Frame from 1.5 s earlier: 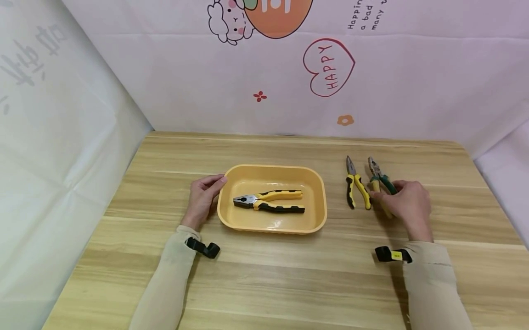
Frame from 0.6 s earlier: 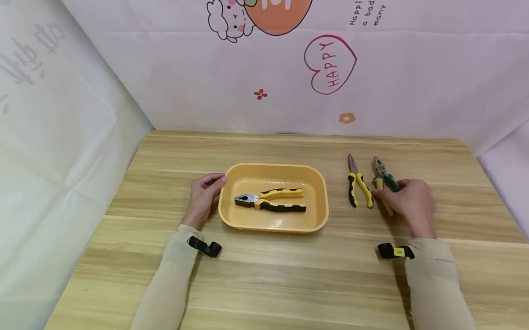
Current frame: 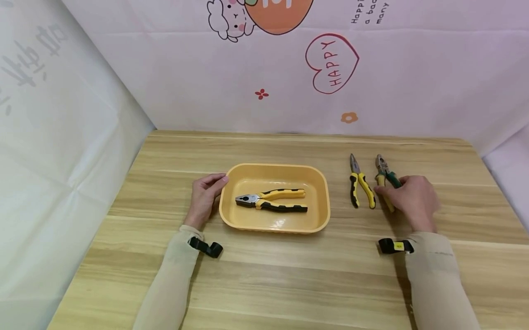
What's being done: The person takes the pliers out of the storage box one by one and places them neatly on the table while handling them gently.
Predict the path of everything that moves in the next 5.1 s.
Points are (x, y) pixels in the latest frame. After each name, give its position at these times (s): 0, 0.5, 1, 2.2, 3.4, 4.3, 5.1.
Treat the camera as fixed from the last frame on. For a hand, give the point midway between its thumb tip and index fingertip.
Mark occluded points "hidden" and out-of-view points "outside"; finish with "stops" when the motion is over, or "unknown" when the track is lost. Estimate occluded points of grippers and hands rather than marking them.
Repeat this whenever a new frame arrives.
right hand: (390, 190) (390, 191) (389, 189) (390, 171) (382, 171) (379, 172) (378, 173)

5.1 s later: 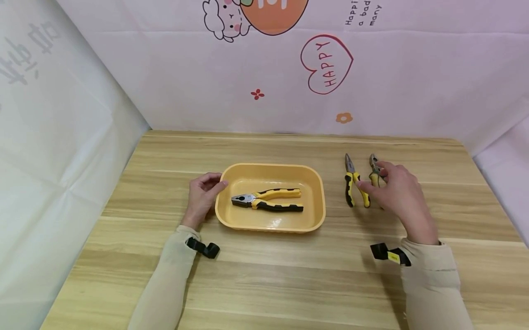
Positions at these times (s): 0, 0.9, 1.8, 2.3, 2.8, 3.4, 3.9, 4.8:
right hand: (372, 173) (370, 172) (354, 175) (343, 179) (320, 188) (299, 193) (285, 191) (274, 193)

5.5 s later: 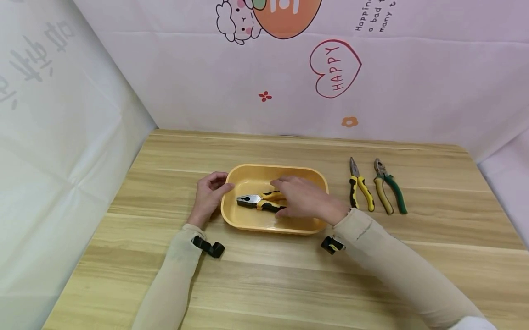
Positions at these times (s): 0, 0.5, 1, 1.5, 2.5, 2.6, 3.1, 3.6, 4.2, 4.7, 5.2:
large yellow and black combination pliers: (269, 200) (269, 200) (268, 200) (268, 200) (268, 200) (268, 200) (268, 200) (269, 200) (271, 197) (272, 192) (275, 191)

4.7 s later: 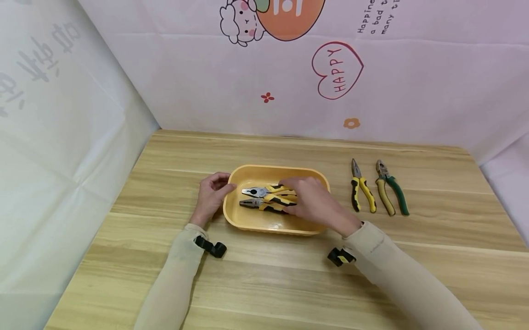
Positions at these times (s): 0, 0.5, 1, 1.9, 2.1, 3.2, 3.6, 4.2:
large yellow and black combination pliers: (274, 192) (277, 191) (284, 189) (306, 186) (311, 186) (337, 186) (348, 186) (365, 183)
right hand: (286, 196) (289, 195) (294, 194) (314, 193) (318, 194) (342, 196) (354, 194) (369, 190)

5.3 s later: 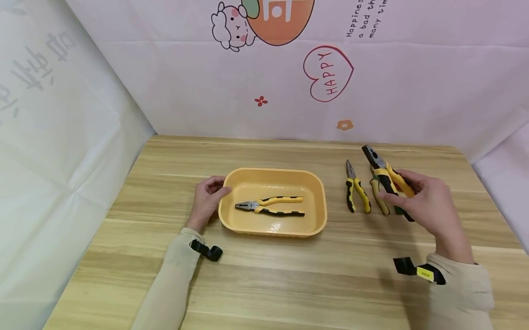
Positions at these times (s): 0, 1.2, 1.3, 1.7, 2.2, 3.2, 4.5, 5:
large yellow and black combination pliers: (388, 176) (410, 176) (411, 176) (413, 177) (416, 178) (418, 182) stops
right hand: (391, 183) (412, 182) (413, 182) (414, 183) (417, 184) (421, 189) stops

